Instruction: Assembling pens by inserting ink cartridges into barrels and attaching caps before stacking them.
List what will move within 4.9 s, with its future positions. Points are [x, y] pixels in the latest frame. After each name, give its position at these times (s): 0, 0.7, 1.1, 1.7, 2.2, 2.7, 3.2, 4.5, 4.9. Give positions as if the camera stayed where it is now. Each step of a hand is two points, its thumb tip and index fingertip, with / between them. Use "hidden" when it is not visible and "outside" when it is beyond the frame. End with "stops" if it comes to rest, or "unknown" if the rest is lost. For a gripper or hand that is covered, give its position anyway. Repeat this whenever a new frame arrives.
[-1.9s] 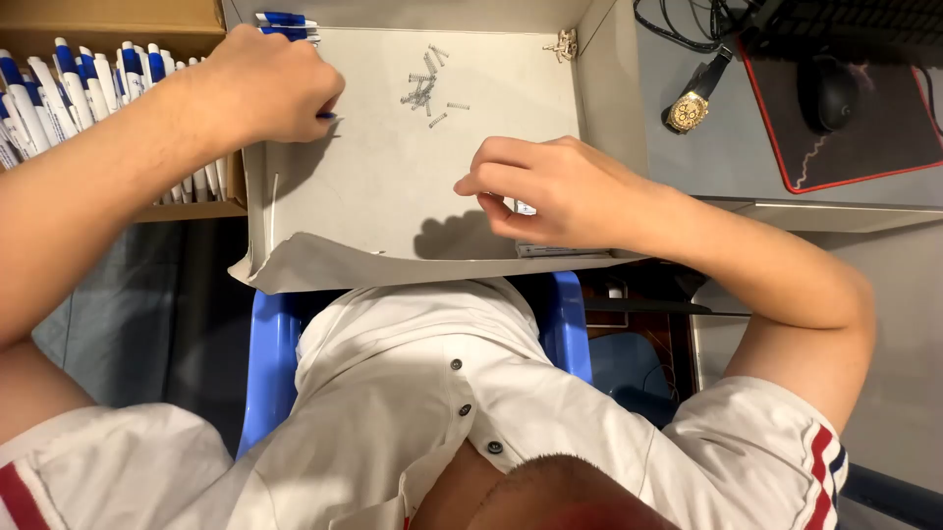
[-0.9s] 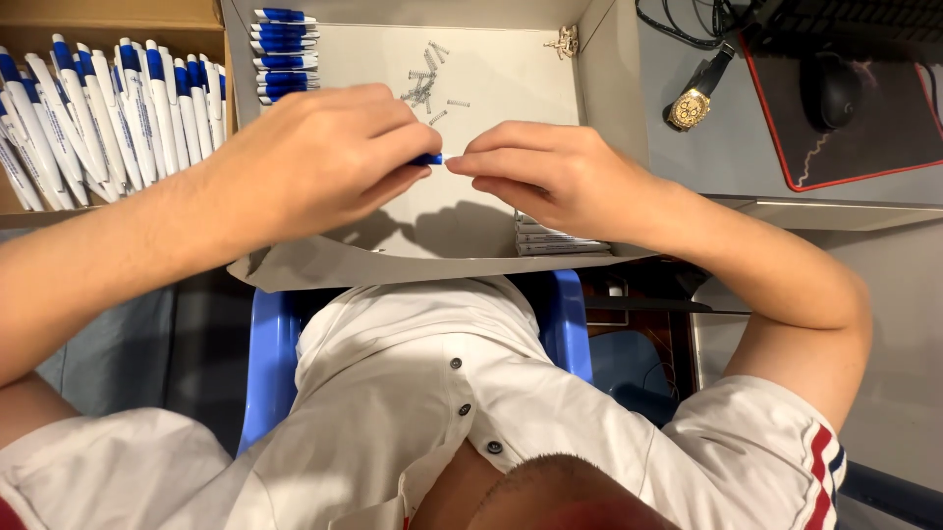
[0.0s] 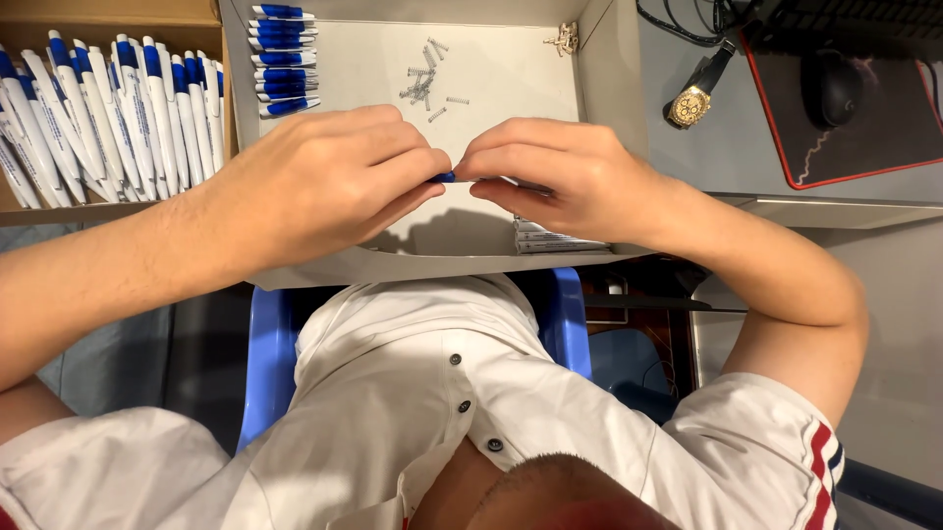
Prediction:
blue pen cap with white clip: [441, 177] [437, 172] [438, 174] [439, 179] [441, 181] [439, 178] [428, 178] [412, 191] [357, 218]
white printed pen barrel: [463, 180] hidden hidden hidden [459, 182] [475, 182] [492, 182] [488, 188] [474, 199]
left hand: [440, 179]/[425, 172] [438, 179]/[428, 167] [439, 182]/[429, 170] [440, 187]/[443, 168] [445, 192]/[445, 173] [444, 191]/[444, 172] [446, 189]/[449, 170] [423, 205]/[424, 176] [387, 216]/[386, 199]
right hand: [475, 186]/[463, 173] [475, 182]/[462, 176] [474, 184]/[461, 177] [469, 184]/[463, 178] [472, 183]/[463, 179] [469, 189]/[463, 182] [466, 192]/[459, 172] [485, 225]/[468, 155] [544, 208]/[550, 176]

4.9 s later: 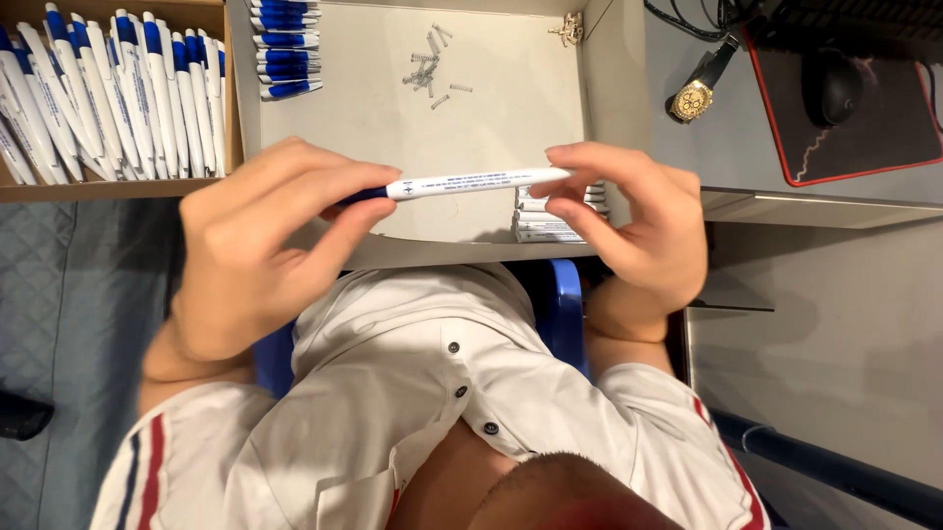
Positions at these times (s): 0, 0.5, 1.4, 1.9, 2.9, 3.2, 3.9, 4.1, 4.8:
blue pen cap with white clip: [361, 196] [381, 190] [389, 182] [394, 183] [404, 195] [401, 189] [403, 181] [403, 183] [399, 193]
white printed pen barrel: [479, 181] [496, 179] [510, 171] [510, 177] [517, 193] [520, 192] [523, 180] [521, 182] [516, 191]
left hand: [391, 195]/[390, 178] [411, 186]/[413, 170] [433, 187]/[409, 164] [437, 186]/[416, 167] [449, 201]/[425, 182] [447, 188]/[421, 175] [441, 188]/[418, 168] [442, 190]/[419, 172] [443, 197]/[419, 182]
right hand: [547, 192]/[555, 160] [565, 172]/[563, 166] [585, 161]/[575, 164] [594, 163]/[581, 187] [616, 164]/[605, 232] [628, 178]/[578, 212] [570, 172]/[577, 173] [571, 178]/[576, 172] [576, 184]/[563, 187]

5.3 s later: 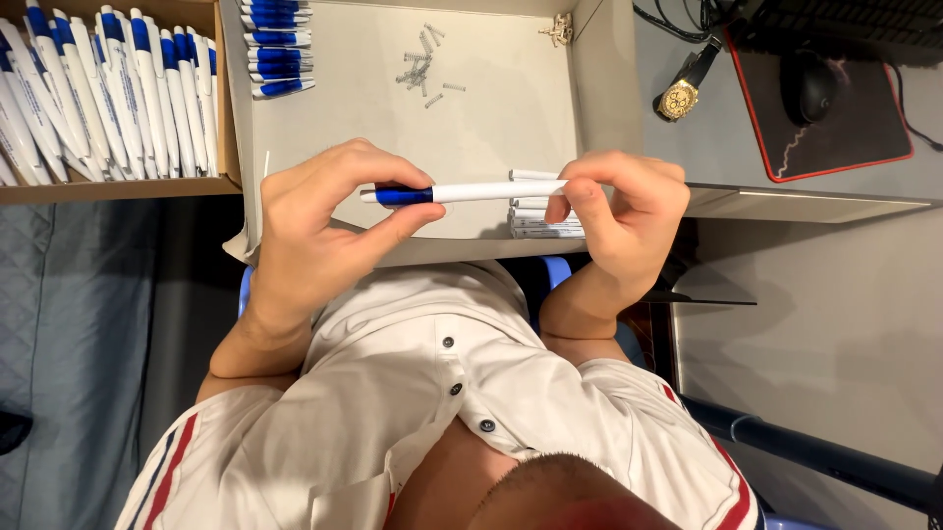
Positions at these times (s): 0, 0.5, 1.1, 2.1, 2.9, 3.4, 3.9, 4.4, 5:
left hand: [446, 202]/[423, 184] [450, 205]/[427, 189] [432, 196]/[408, 177] [449, 220]/[423, 197] [447, 221]/[427, 202] [436, 204]/[421, 180] [433, 202]/[423, 181] [419, 185]/[421, 175] [419, 184]/[432, 170]
right hand: [580, 176]/[562, 197] [591, 174]/[587, 232] [537, 187]/[559, 165] [566, 178]/[546, 194] [587, 198]/[580, 243] [566, 170]/[550, 199] [559, 169]/[565, 165] [555, 174]/[564, 178] [549, 178]/[557, 180]

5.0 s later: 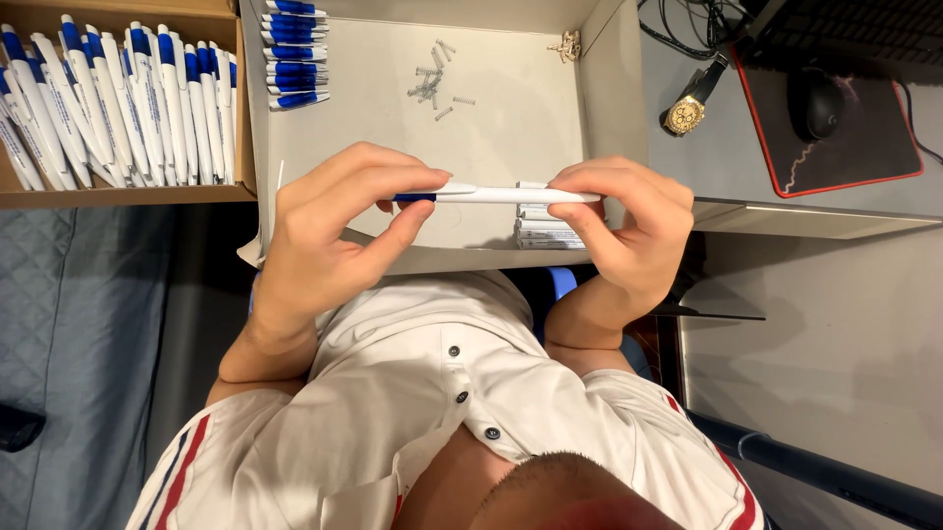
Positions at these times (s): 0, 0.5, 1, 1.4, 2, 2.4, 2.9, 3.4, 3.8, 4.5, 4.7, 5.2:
blue pen cap with white clip: [415, 194] [415, 198] [418, 201] [421, 203] [421, 194] [421, 188] [417, 192] [407, 186] [350, 170] [71, 66] [78, 53] [89, 33]
white printed pen barrel: [520, 196] [519, 198] [517, 201] [518, 202] [515, 204] [519, 192] [519, 190] [510, 190] [456, 180] [128, 152] hidden hidden
left hand: [429, 194]/[442, 180] [427, 195]/[443, 184] [424, 193]/[442, 190] [427, 194]/[444, 195] [430, 197]/[446, 201] [437, 201]/[425, 157] [426, 192]/[420, 168] [421, 189]/[409, 162] [374, 175]/[337, 142] [20, 23]/[104, 88] [83, 16]/outside [159, 60]/[132, 90]
right hand: [555, 189]/[563, 191] [557, 194]/[560, 201] [555, 195]/[557, 208] [558, 198]/[556, 211] [567, 193]/[562, 231] [582, 189]/[565, 211] [565, 184]/[564, 173] [546, 190]/[552, 183] [552, 183]/[544, 186] [551, 187]/[537, 197] stops

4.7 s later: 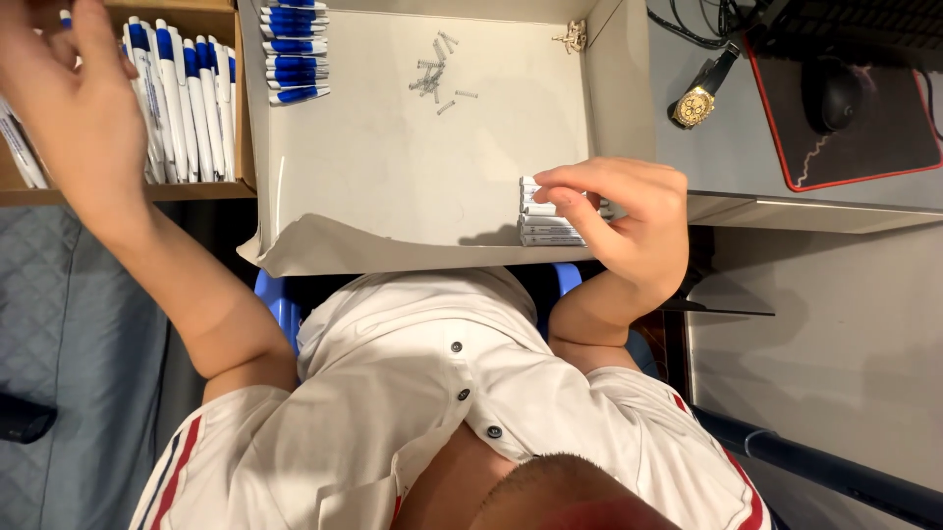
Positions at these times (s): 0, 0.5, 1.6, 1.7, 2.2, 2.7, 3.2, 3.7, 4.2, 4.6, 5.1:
blue pen cap with white clip: [76, 43] [89, 23] hidden hidden [67, 25] stops
thin white ink cartridge: hidden hidden hidden hidden hidden hidden hidden hidden hidden [392, 228] [422, 172]
left hand: [79, 4]/outside [159, 50]/[133, 81] [161, 25]/outside [175, 25]/outside [341, 113]/[339, 117] [371, 211]/[371, 204] [368, 245]/[365, 237] [363, 238]/[365, 241] [358, 239]/[362, 243] [375, 227]/[374, 227] [398, 172]/[399, 175]
right hand: [558, 178]/[543, 188] [554, 182]/[541, 190] [550, 185]/[533, 197] [548, 186]/[534, 198] [523, 208]/[520, 209] [545, 190]/[546, 198] [536, 165]/[537, 173] [532, 169]/[533, 186] stops

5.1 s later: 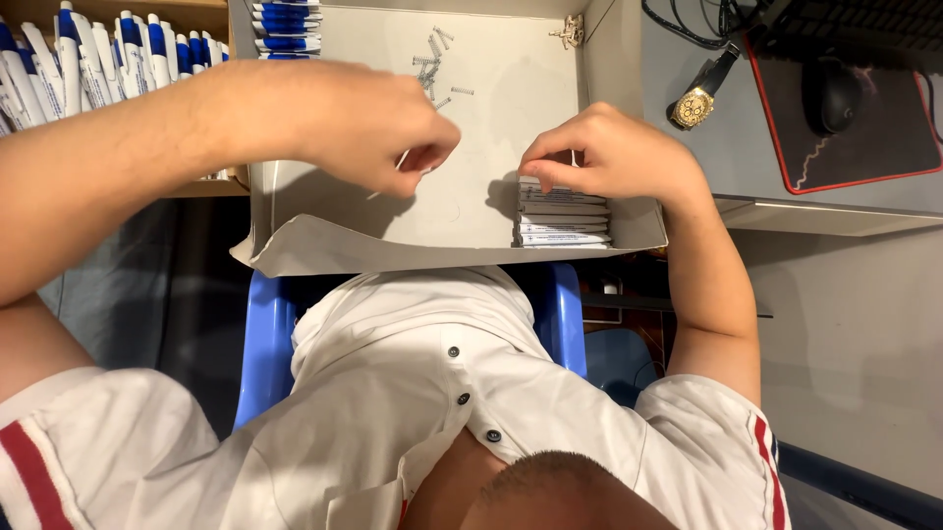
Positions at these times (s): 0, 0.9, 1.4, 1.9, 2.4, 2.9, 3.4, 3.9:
thin white ink cartridge: [423, 172] [525, 140] [524, 159] [522, 158] [522, 157] [522, 155] [528, 128] [532, 118]
small metal spring: hidden hidden hidden hidden hidden hidden [435, 89] [455, 106]
left hand: [399, 173]/[400, 175] [509, 134]/[505, 133] [434, 65]/[439, 51] [449, 94]/[449, 79] [451, 90]/[448, 80] [443, 66]/[445, 52] [444, 65]/[419, 57] [431, 68]/[416, 93]
right hand: [528, 169]/[532, 185] [528, 158]/[525, 169] [526, 170]/[534, 180] [525, 168]/[547, 185] [524, 169]/[548, 183] [527, 167]/[548, 181] [539, 149]/[557, 158] [548, 140]/[549, 152]

